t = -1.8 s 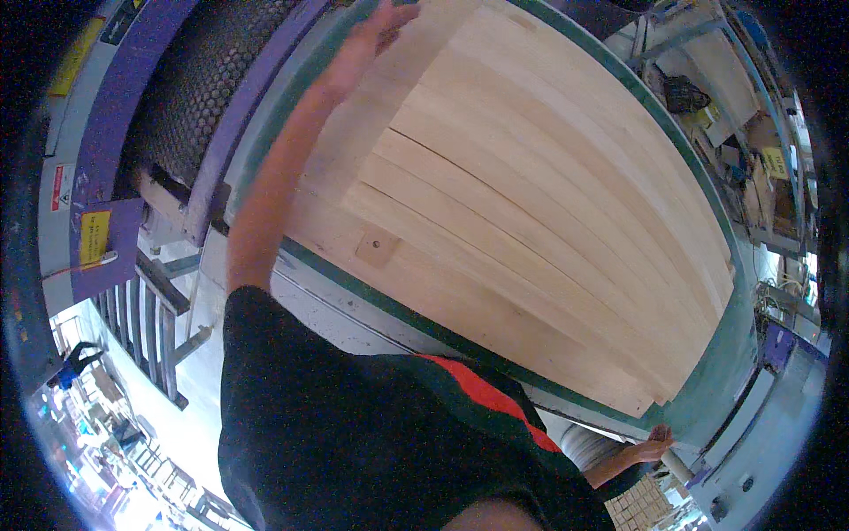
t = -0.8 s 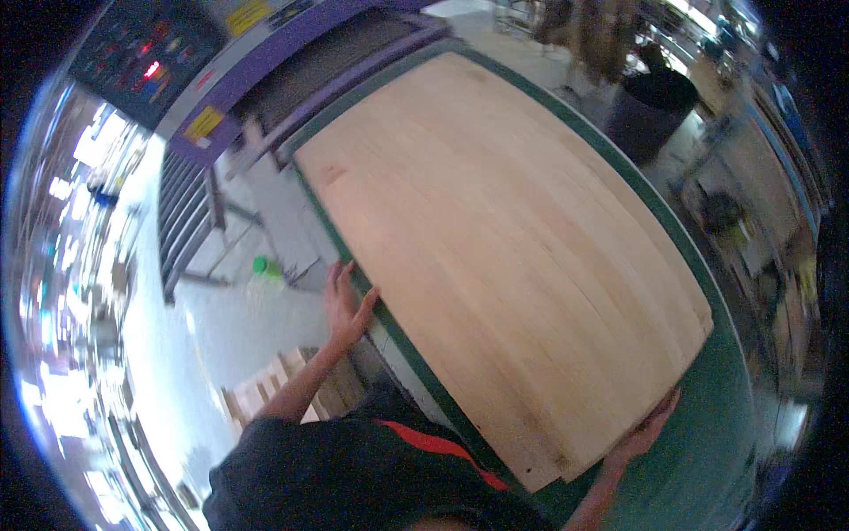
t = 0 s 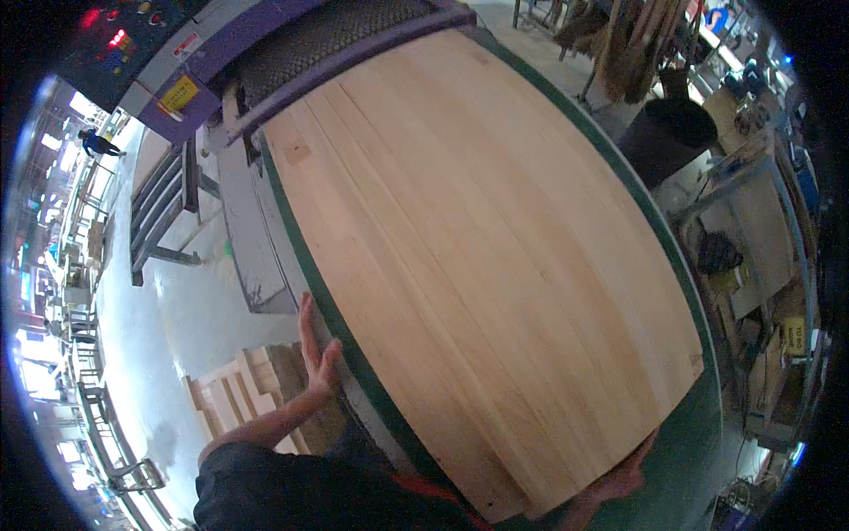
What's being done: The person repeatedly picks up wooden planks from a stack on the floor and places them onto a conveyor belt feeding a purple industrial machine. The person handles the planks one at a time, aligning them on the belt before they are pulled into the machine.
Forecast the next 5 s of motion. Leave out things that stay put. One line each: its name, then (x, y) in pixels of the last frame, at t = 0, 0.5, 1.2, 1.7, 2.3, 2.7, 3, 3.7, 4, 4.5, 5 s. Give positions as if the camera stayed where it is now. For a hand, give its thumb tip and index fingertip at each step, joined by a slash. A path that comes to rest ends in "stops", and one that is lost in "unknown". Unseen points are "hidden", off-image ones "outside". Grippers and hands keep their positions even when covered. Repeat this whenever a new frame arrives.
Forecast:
wide batch of wooden planks on a plywood base: (511, 259) (480, 208) (477, 183) (470, 160) (462, 145) (470, 131) (466, 128) (450, 110) (401, 74) stops
left hand: (337, 344)/(310, 299) (363, 344)/(325, 301) (366, 344)/(329, 305) (362, 346)/(332, 305) (362, 334)/(343, 312) (278, 339)/(256, 307) (254, 238)/(242, 233) (260, 248)/(257, 242) (197, 247)/(206, 242) (154, 315)/(160, 315) (160, 250)/(163, 248)
right hand: (626, 440)/(660, 430) (620, 403)/(644, 382) (595, 371)/(619, 333) (589, 334)/(602, 302) (578, 295)/(598, 282) (579, 289)/(600, 281) (566, 280)/(589, 272) (544, 258)/(565, 261) (297, 195)/(310, 181) (155, 256)/(158, 253) (408, 146)/(415, 150)

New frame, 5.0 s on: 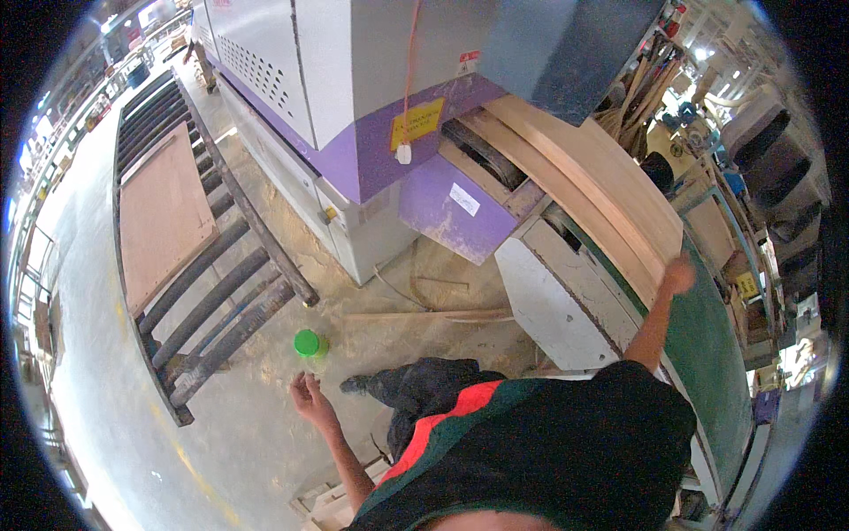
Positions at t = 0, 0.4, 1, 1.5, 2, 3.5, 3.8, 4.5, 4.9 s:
wide batch of wooden planks on a plywood base: (610, 186) (607, 174) (603, 170) (557, 153) stops
plywood board with a black strip: (163, 215) (163, 215) (163, 215) (163, 215) (163, 215) (215, 344) (235, 343) (262, 368) (353, 442)
left hand: (312, 377)/(309, 372) (340, 407)/(338, 403) (317, 395)/(317, 391) (234, 286)/(233, 282) (218, 415)/(219, 414) (171, 402)/(171, 394) (170, 287)/(161, 269) (180, 259)/(179, 248) (264, 271)/(267, 257)
right hand: (685, 254)/(689, 256) (677, 270)/(675, 274) (672, 265)/(662, 272) (599, 246)/(599, 255) (210, 323)/(212, 312) (282, 452)/(304, 456) (307, 465)/(324, 474) (355, 500)/(357, 505) outside

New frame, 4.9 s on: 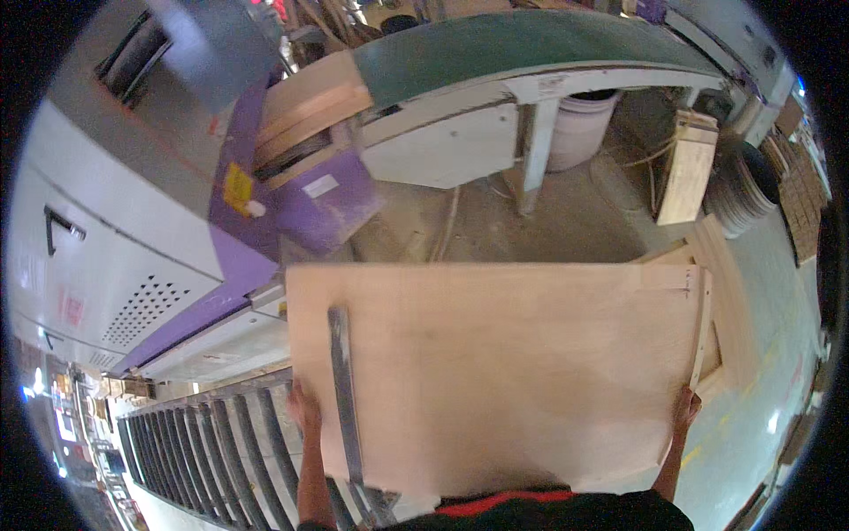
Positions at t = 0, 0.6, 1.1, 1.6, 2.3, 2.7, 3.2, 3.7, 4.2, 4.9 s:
plywood board with a black strip: (497, 372) (606, 151) (560, 92) (541, 56) (537, 36) (537, 46) (533, 47) (533, 47) hidden hidden
wide bundle of pale wooden planks: (719, 305) (719, 305) (719, 305) (719, 305) (719, 305) (719, 305) (719, 305) (719, 305) (724, 293) (714, 274)
left hand: (307, 389)/(296, 381) (440, 58)/(430, 77) (400, 83)/(400, 98) (404, 50)/(400, 63) (463, 62)/(453, 62) (480, 62)/(472, 59) (630, 146)/(629, 149) (719, 197)/(722, 202) (716, 255)/(722, 270) (703, 248)/(709, 258)
right hand: (686, 387)/(680, 404) (756, 307)/(743, 324) (695, 105)/(703, 123) (618, 44)/(628, 50) (614, 43)/(620, 44) (620, 42)/(623, 37) (591, 99)/(589, 108) (680, 206)/(676, 208) (681, 237)/(684, 240) (668, 229)/(674, 231)

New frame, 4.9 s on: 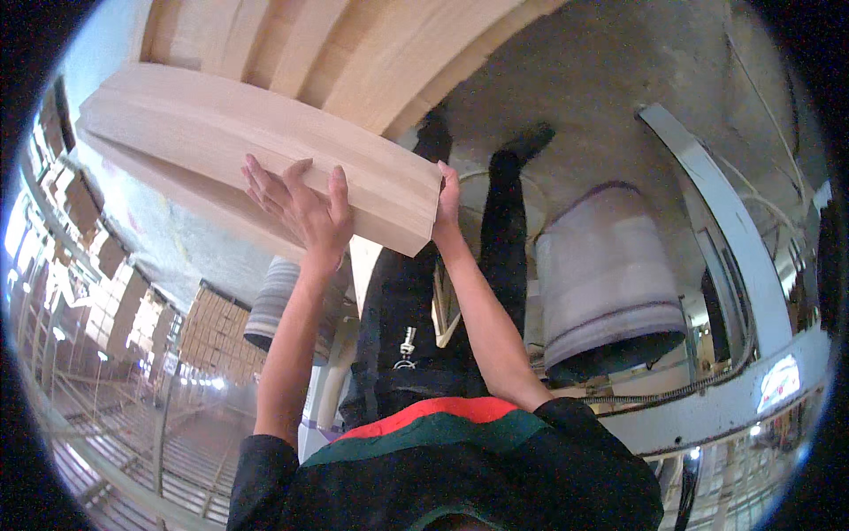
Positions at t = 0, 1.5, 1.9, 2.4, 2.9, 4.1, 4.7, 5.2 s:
wide bundle of pale wooden planks: (272, 153) (352, 153) (381, 166) (460, 194) (538, 192) outside outside outside
left hand: (341, 169)/(305, 160) (359, 119)/(338, 88) (369, 123)/(340, 98) (486, 157)/(429, 133) (565, 166)/(522, 148) outside/(724, 521) outside/(615, 522) outside
right hand: (442, 164)/(425, 169) (346, 198)/(360, 187) (345, 212)/(357, 196) (377, 231)/(393, 216) (426, 200)/(440, 187) (655, 461)/(674, 433) outside outside

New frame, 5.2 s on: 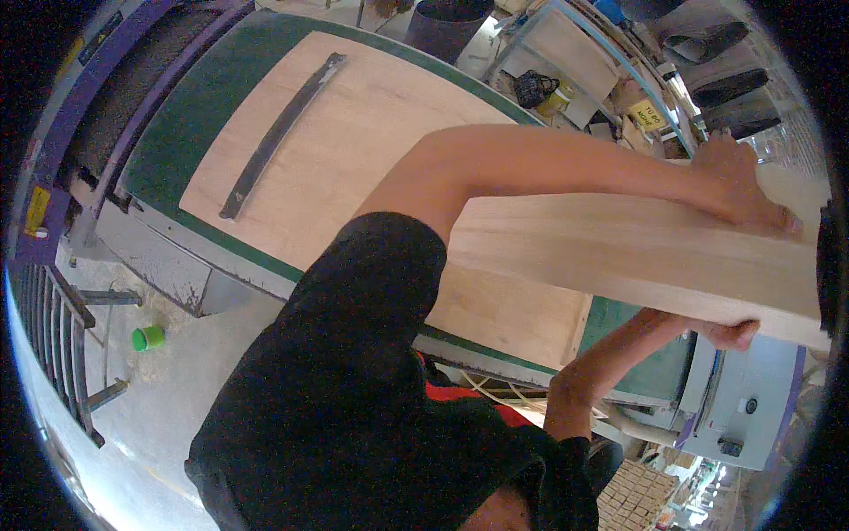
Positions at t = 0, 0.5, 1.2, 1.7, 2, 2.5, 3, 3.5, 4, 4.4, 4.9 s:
wide bundle of pale wooden planks: (670, 259) (649, 191) (653, 134) (414, 97) (212, 66) (228, 119) (232, 119) (229, 141) (242, 127) (252, 134) (267, 157)
left hand: (788, 240)/(731, 175) (773, 126)/(713, 90) unknown
right hand: (753, 328)/(765, 303) (755, 228)/(760, 215) (679, 149)/(705, 119) outside (196, 91)/outside (218, 147)/(237, 73) (224, 147)/(242, 80) (219, 151)/(231, 92) (225, 155)/(234, 95) (289, 230)/(314, 159) (306, 228)/(316, 163)

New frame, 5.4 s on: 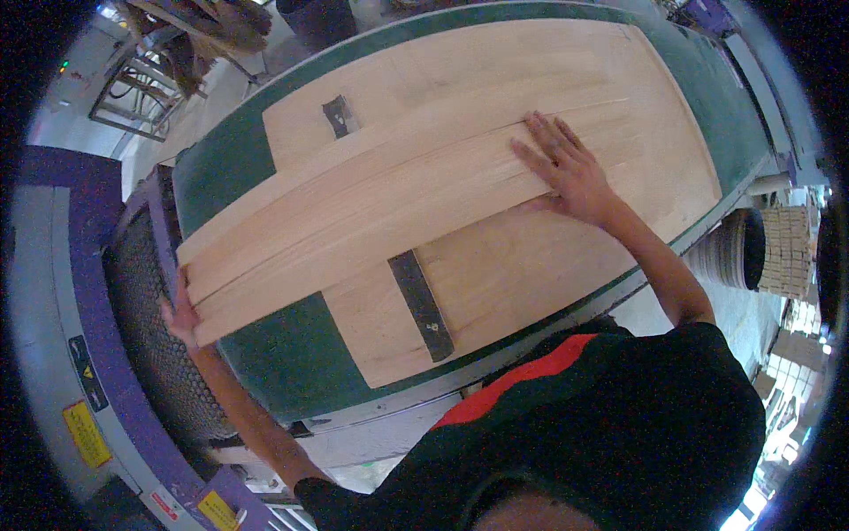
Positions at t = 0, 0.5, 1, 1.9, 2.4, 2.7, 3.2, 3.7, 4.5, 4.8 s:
wide bundle of pale wooden planks: (391, 199) (470, 124) (511, 97) (516, 97) (529, 94) (523, 90) (533, 94) (533, 94) hidden hidden
narrow bundle of pale wooden planks: hidden hidden hidden hidden hidden hidden hidden (679, 471) (670, 426) (663, 422)
left hand: (157, 298)/(185, 269) (224, 183)/(265, 149) (236, 166)/(272, 137) (247, 163)/(276, 132) (302, 167)/(311, 133) (288, 160)/(318, 126) (258, 215)/(275, 193) (540, 441)/(534, 437) (685, 398)/(680, 394) (671, 419)/(661, 416)
right hand: (532, 206)/(514, 140) (606, 134)/(596, 81) (550, 44)/(558, 35) (705, 111)/(704, 107) (719, 120)/(732, 106) (642, 93)/(648, 66) (703, 149)/(692, 120) (560, 388)/(541, 389) (662, 355)/(645, 352) (675, 348)/(649, 355)

